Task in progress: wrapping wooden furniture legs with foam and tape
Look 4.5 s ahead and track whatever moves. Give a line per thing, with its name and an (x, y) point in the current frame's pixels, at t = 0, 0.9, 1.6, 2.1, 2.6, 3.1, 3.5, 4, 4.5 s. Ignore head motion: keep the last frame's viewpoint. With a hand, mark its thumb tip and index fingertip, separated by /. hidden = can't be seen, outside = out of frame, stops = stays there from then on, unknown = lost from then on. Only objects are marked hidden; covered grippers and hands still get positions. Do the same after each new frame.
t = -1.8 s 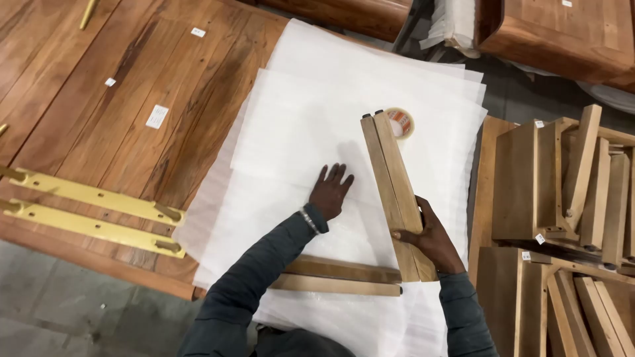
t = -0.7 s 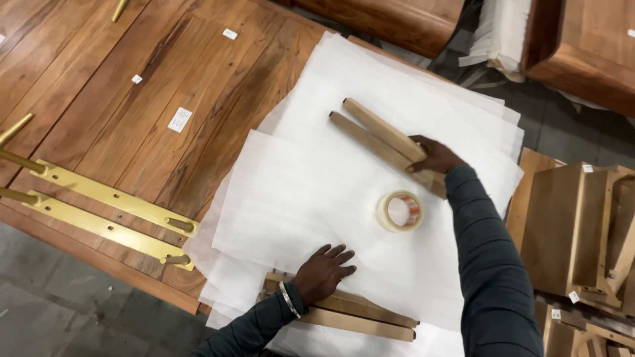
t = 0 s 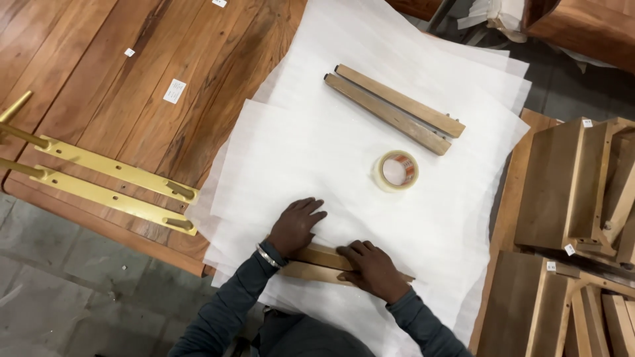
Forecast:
roll of clear tape: (395, 171) (427, 129) (409, 150) (437, 116) (438, 113) (427, 124) stops
white foam sheet: (342, 183) (342, 183) (342, 183) (342, 183) (342, 183) (342, 183) (342, 199) (333, 192) (323, 206)
tapered wooden leg with bolts: (332, 260) (341, 262) (341, 262) (341, 262) (341, 262) (331, 262) (363, 285) (414, 304) (324, 222)
left hand: (310, 231)/(324, 212) (313, 236)/(321, 217) (312, 235)/(320, 217) (311, 234)/(319, 215) (313, 234)/(320, 214) (315, 231)/(318, 213) (321, 249)/(324, 242) (300, 229)/(311, 224) (305, 260)/(310, 250)
right hand: (339, 279)/(338, 255) (417, 152)/(423, 130) (406, 166)/(413, 139) (427, 132)/(434, 116) (414, 141)/(429, 121) (320, 274)/(323, 248) (349, 298)/(351, 271) (412, 331)/(410, 296) (312, 234)/(315, 215)

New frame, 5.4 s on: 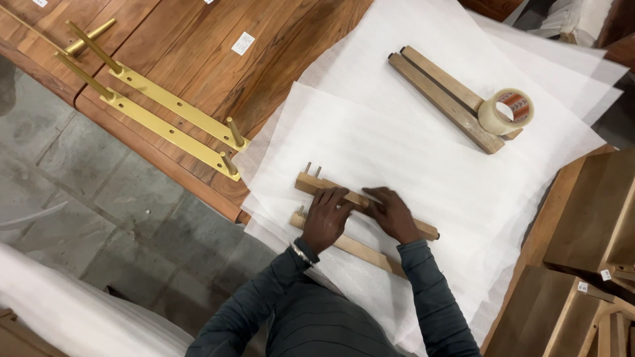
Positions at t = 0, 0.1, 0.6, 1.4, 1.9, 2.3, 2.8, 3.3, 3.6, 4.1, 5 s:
white foam sheet: (372, 174) (373, 174) (375, 180) (381, 179) (385, 182) (381, 171) (380, 186) (379, 168) (383, 168) (386, 167) (377, 176)
tapered wooden leg with bolts: (355, 248) (355, 248) (355, 248) (374, 262) (448, 233) (440, 201) (391, 176) (374, 187) (376, 190) (378, 188) (414, 162)
left hand: (350, 209)/(351, 204) (353, 201)/(353, 198) (363, 194)/(365, 187) (350, 193)/(349, 189) (352, 199)/(351, 194) (350, 198)/(350, 194) (351, 199)/(352, 192) (351, 197)/(350, 189) (353, 196)/(349, 190) (353, 195)/(350, 190) (363, 173)/(354, 168)
right hand: (364, 203)/(364, 191) (376, 199)/(376, 186) (369, 217)/(372, 198) (372, 274)/(379, 254) (466, 232)/(481, 213) (449, 211)/(464, 192) (391, 190)/(403, 159) (370, 197)/(369, 174) (369, 197)/(368, 176) (370, 191)/(374, 174) (419, 169)/(420, 151)

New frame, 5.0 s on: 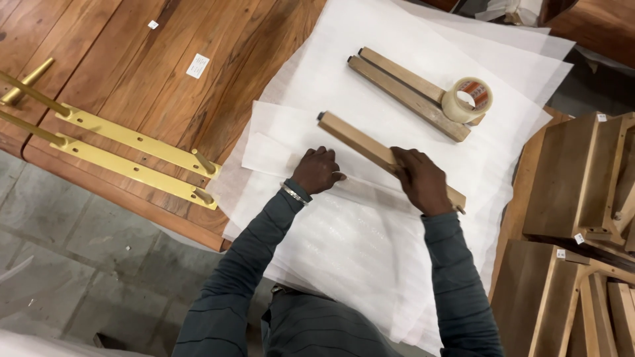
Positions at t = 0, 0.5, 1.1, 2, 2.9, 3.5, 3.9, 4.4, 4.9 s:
roll of clear tape: (466, 100) (466, 100) (466, 100) (466, 100) (466, 100) (478, 90) (390, 185) hidden hidden
white foam sheet: (357, 178) (353, 181) (354, 179) (349, 173) (355, 171) (356, 174) (354, 170) (366, 162) (367, 163)
tapered wooden leg with bolts: (390, 162) (353, 170) (354, 166) (356, 166) (356, 166) (358, 169) hidden hidden hidden
left hand: (343, 178)/(333, 175) (340, 171)/(328, 153) (337, 166)/(334, 149) (339, 182)/(328, 172) (334, 187)/(340, 152) (340, 190)/(344, 154) (347, 185)/(351, 150) (351, 178)/(352, 143) (356, 173)/(361, 137)
right hand: (396, 167)/(394, 149) (350, 174)/(350, 160) (353, 180)/(363, 159) (358, 189)/(355, 182) (356, 194)/(360, 187) (448, 88)/(449, 85) (408, 199)/(412, 204) unknown

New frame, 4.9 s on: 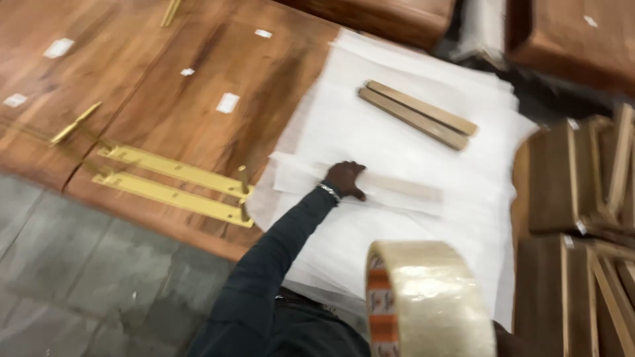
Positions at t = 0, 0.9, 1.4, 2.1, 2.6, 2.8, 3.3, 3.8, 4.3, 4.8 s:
roll of clear tape: hidden (381, 223) (385, 214) (389, 212) (390, 225) (390, 234) (389, 235) (374, 228) (383, 215) (362, 191)
white foam sheet: (372, 188) (367, 189) (365, 191) (363, 191) (366, 196) (370, 196) (372, 201) (362, 196) (376, 186) (353, 197)
left hand: (363, 198)/(363, 167) (361, 205)/(364, 176) (359, 206)/(363, 178) (360, 198)/(382, 174) (359, 199)/(378, 180) (359, 205)/(378, 181) (362, 204)/(385, 187) (348, 213)/(375, 183) (352, 207)/(372, 172) (349, 217)/(372, 181)

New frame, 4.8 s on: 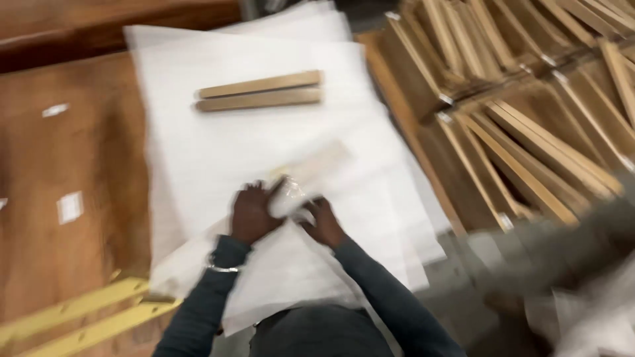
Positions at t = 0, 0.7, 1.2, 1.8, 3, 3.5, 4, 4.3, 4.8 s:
roll of clear tape: (288, 188) (289, 185) (314, 207) (337, 240) (329, 236) outside (322, 315) stops
white foam sheet: (278, 203) (291, 210) (293, 201) (287, 206) (276, 205) (269, 216) (281, 213) (304, 202) (284, 209)
left hand: (288, 221)/(284, 180) (292, 232)/(283, 199) (299, 229)/(282, 200) (295, 228)/(291, 206) (293, 218)/(293, 219) (303, 235)/(300, 210) (288, 229)/(279, 196) (293, 214)/(303, 186) (227, 224)/(233, 231)
right hand: (299, 219)/(302, 210) (277, 162)/(275, 165) (302, 195)/(307, 200) (312, 225)/(324, 212) (294, 237)/(296, 230) outside/(297, 353) (325, 307)/(322, 238) (309, 230)/(297, 177) (308, 223)/(296, 190)

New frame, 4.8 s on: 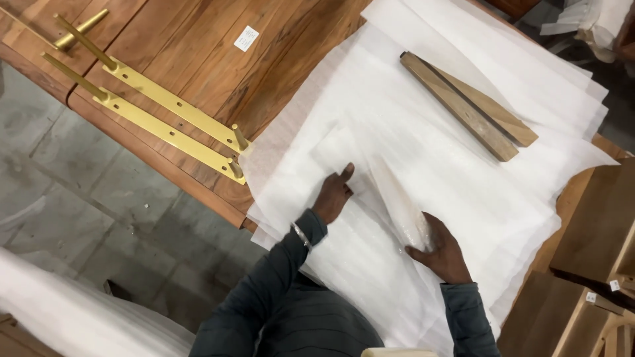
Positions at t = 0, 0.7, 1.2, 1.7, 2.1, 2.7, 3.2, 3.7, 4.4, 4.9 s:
roll of clear tape: (399, 353) (399, 353) (399, 353) (399, 353) (381, 337) (393, 176) (404, 190) (400, 189) (388, 180) (445, 261)
white foam sheet: (402, 213) (403, 223) (406, 231) (413, 237) (407, 231) (399, 223) (400, 218) (396, 215) (399, 218) (414, 224)
left hand: (354, 174)/(347, 179) (354, 169)/(358, 171) (356, 167)/(355, 164) (374, 195)/(375, 174) (383, 203)/(374, 171) (378, 213)/(380, 182) (377, 206)/(380, 194) (364, 182)/(352, 152) (382, 197)/(375, 153) (397, 227)/(394, 173)
right hand: (408, 246)/(427, 212) (360, 164)/(363, 160) (356, 186)/(356, 172) (399, 176)/(401, 168) (405, 258)/(406, 249) (380, 155)/(388, 162) (375, 166)/(394, 178) (373, 165)/(392, 177) (390, 168)/(391, 158) (426, 235)/(435, 237)

